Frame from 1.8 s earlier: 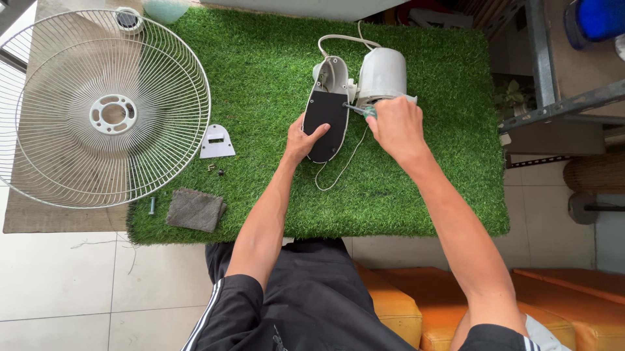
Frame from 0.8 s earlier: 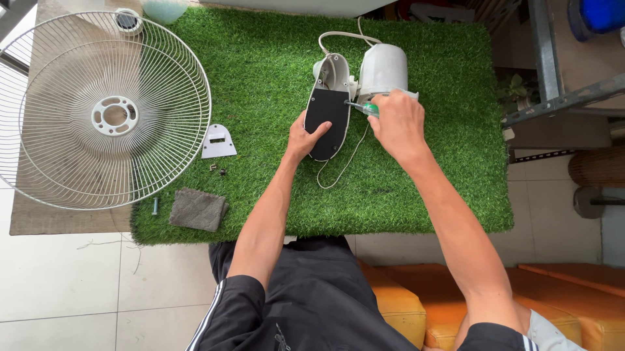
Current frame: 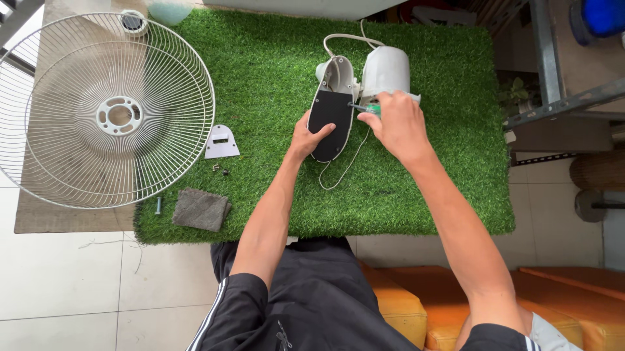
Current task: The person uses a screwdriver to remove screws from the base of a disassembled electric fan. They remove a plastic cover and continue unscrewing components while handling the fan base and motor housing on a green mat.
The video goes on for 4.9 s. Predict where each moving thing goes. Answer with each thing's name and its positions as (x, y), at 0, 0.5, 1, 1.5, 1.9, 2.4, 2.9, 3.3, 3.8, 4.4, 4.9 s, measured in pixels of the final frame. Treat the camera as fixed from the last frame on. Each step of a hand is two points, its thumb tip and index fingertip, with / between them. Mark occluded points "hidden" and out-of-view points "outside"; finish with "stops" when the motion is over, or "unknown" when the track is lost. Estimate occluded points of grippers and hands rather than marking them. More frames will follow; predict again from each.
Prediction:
right hand: (364, 117)/(383, 106) (372, 118)/(376, 107) (369, 114)/(382, 120) (366, 114)/(381, 105) (374, 119)/(376, 106) (372, 117)/(389, 121) (363, 117)/(381, 114) (368, 113)/(381, 114) (359, 115)/(379, 103) (377, 121)/(381, 108) (368, 114)/(382, 115)

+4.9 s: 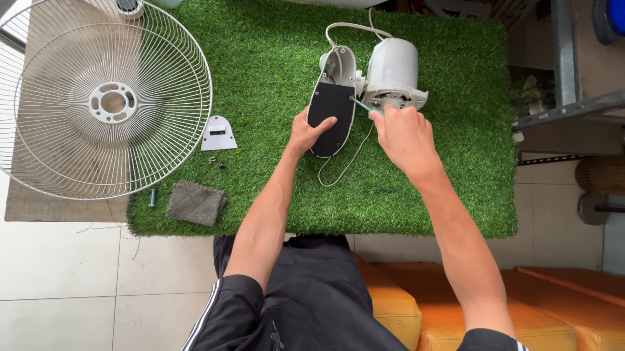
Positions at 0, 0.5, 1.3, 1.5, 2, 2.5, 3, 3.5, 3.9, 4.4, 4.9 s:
right hand: (371, 113)/(386, 113) (375, 120)/(384, 101) (389, 110)/(387, 99) (374, 118)/(390, 110) (380, 116)/(386, 102) (381, 117)/(382, 99) (383, 119)/(390, 105) (365, 120)/(395, 115) (384, 120)/(393, 105) (373, 116)/(392, 113) (368, 119)/(387, 115)

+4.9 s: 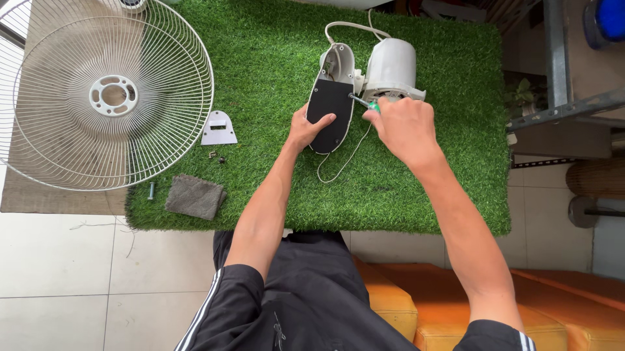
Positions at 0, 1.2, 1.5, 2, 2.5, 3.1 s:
right hand: (367, 115)/(386, 111) (388, 111)/(378, 100) (370, 119)/(387, 112) (382, 112)/(380, 105) (376, 114)/(387, 112) (384, 110)/(391, 109)

